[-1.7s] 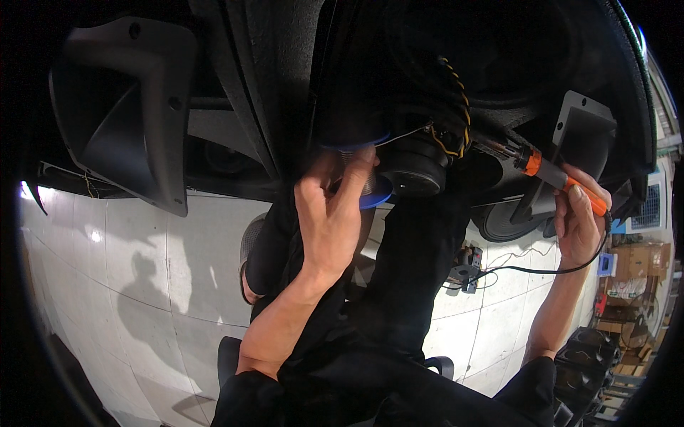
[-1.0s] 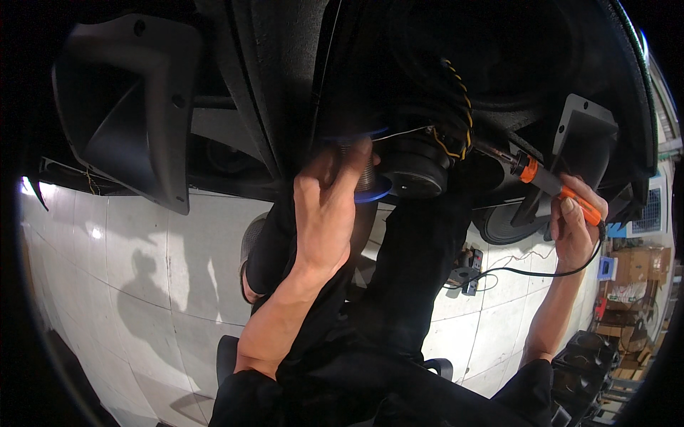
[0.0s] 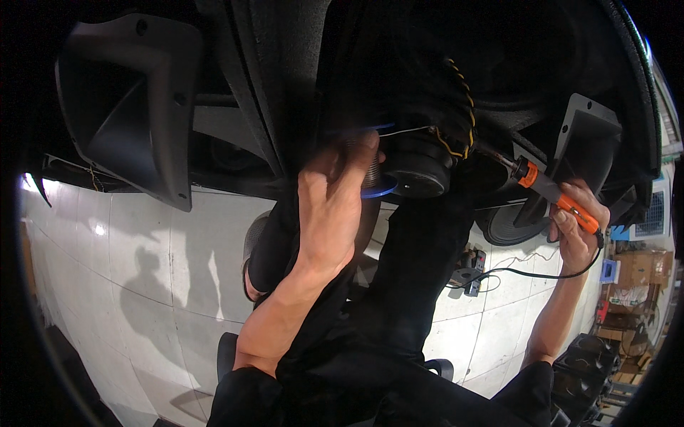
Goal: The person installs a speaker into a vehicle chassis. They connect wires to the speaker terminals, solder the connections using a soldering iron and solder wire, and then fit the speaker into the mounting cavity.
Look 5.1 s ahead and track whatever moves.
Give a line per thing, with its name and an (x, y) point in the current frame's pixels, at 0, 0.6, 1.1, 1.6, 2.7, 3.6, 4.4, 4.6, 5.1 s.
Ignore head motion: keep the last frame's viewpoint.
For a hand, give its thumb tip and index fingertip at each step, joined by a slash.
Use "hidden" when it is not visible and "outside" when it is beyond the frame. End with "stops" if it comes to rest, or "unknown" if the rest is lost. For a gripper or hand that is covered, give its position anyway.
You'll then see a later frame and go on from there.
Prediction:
blue spool of solder wire: (363, 163) (364, 163) (364, 163) (365, 164) (359, 167) (359, 170) (332, 193) (322, 199) (264, 237)
orange and grey soldering iron: (541, 183) (545, 179) (542, 183) (541, 184) (541, 184) (541, 188) (553, 208) (553, 223) (530, 299)
left hand: (372, 145)/(381, 154) (372, 146)/(380, 153) (372, 146)/(381, 152) (370, 144)/(384, 150) (366, 148)/(374, 153) (364, 149)/(373, 157) (324, 173)/(334, 165) (314, 182)/(322, 171) (245, 222)/(264, 209)
right hand: (558, 218)/(557, 186) (562, 215)/(560, 184) (562, 219)/(558, 188) (558, 220)/(556, 188) (560, 220)/(557, 188) (560, 223)/(556, 191) (571, 244)/(568, 210) (566, 259)/(566, 228) (547, 322)/(548, 304)

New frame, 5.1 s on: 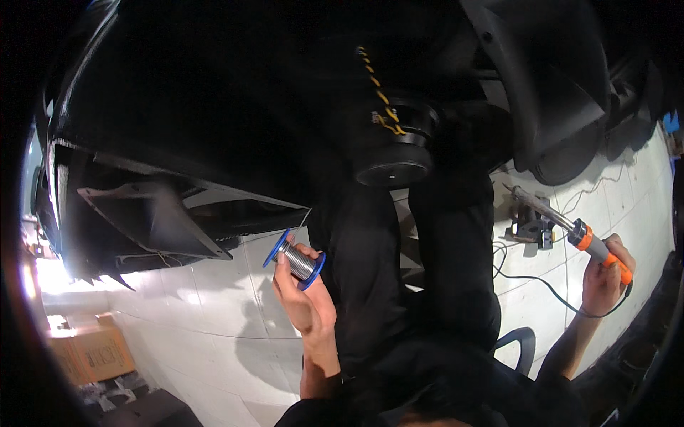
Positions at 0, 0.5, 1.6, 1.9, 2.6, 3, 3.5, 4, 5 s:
blue spool of solder wire: (297, 262) (284, 276) (281, 271) (284, 273) hidden hidden (294, 274) (300, 276) (300, 276)
orange and grey soldering iron: (587, 241) (588, 238) (584, 255) (587, 255) (563, 258) (564, 256) (540, 247) (527, 247) (527, 247)
left hand: (276, 256)/(292, 240) (266, 275)/(274, 262) (290, 260)/(295, 258) (294, 269)/(297, 265) (294, 275)/(293, 270) (300, 270)/(297, 267) (289, 274)/(285, 279) (386, 243)/(329, 207) (424, 173)/(351, 145)
right hand: (610, 265)/(609, 241) (607, 264)/(599, 248) (579, 268)/(571, 267) (584, 270)/(579, 272) (564, 266)/(557, 268) (561, 263)/(552, 266) (531, 256)/(540, 245) (534, 269)/(531, 251) (523, 283)/(523, 274)

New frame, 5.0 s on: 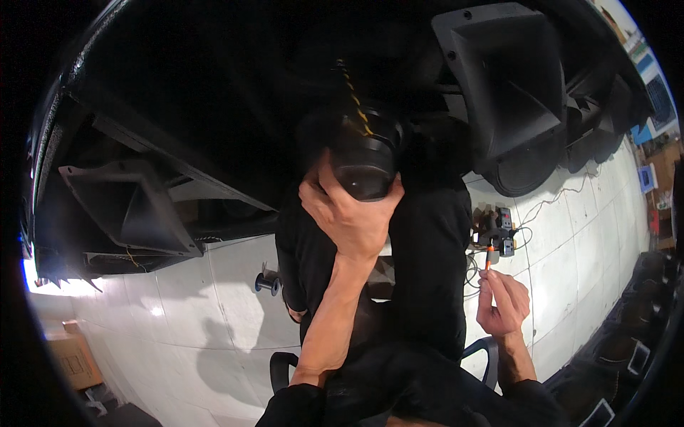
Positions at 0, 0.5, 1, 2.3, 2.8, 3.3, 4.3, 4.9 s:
round black speaker driver: (361, 149) (400, 181) (393, 217) (364, 225) (364, 226) (361, 226) (370, 211) (340, 219)
twisted yellow and black wire: (354, 98) (354, 98) (354, 98) (354, 98) (354, 98) (354, 98) (354, 98) (355, 134)
left hand: (392, 181)/(327, 150) (395, 215)/(328, 154) (320, 195)/(366, 165) (297, 203)/(363, 174) (299, 203)/(370, 170) (294, 206)/(360, 170) (284, 177)/(370, 145) (266, 189)/(314, 165)
right hand: (488, 282)/(487, 271) (519, 324)/(532, 319) (511, 310)/(537, 294) (505, 298)/(504, 285) (506, 297)/(504, 283) (500, 300)/(501, 282) (462, 290)/(467, 263) (354, 125)/(369, 113)

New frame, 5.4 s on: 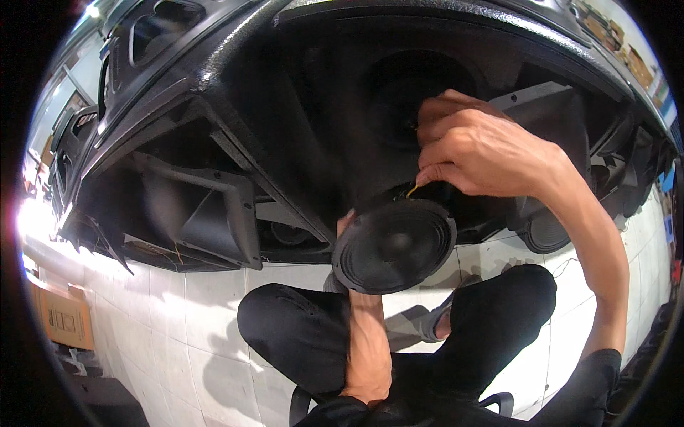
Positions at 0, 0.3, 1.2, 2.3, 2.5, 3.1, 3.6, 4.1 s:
round black speaker driver: (394, 243) (395, 243) (390, 240) (411, 155) (417, 138) (413, 120) (417, 113) (426, 116)
twisted yellow and black wire: (414, 188) (434, 158) (461, 90) (461, 90) (461, 90) hidden hidden hidden
left hand: (363, 220)/(376, 205) (344, 219)/(369, 204) (325, 201)/(366, 190) (313, 121)/(348, 119) (380, 140)/(368, 108) (369, 95)/(366, 71) (403, 123)/(392, 78) (376, 131)/(367, 98)
right hand: (430, 175)/(431, 170) (449, 192)/(440, 173) (476, 230)/(481, 190) (426, 186)/(416, 162) (421, 175)/(411, 151) (396, 158)/(391, 172) (412, 169)/(403, 186) (447, 180)/(428, 197)

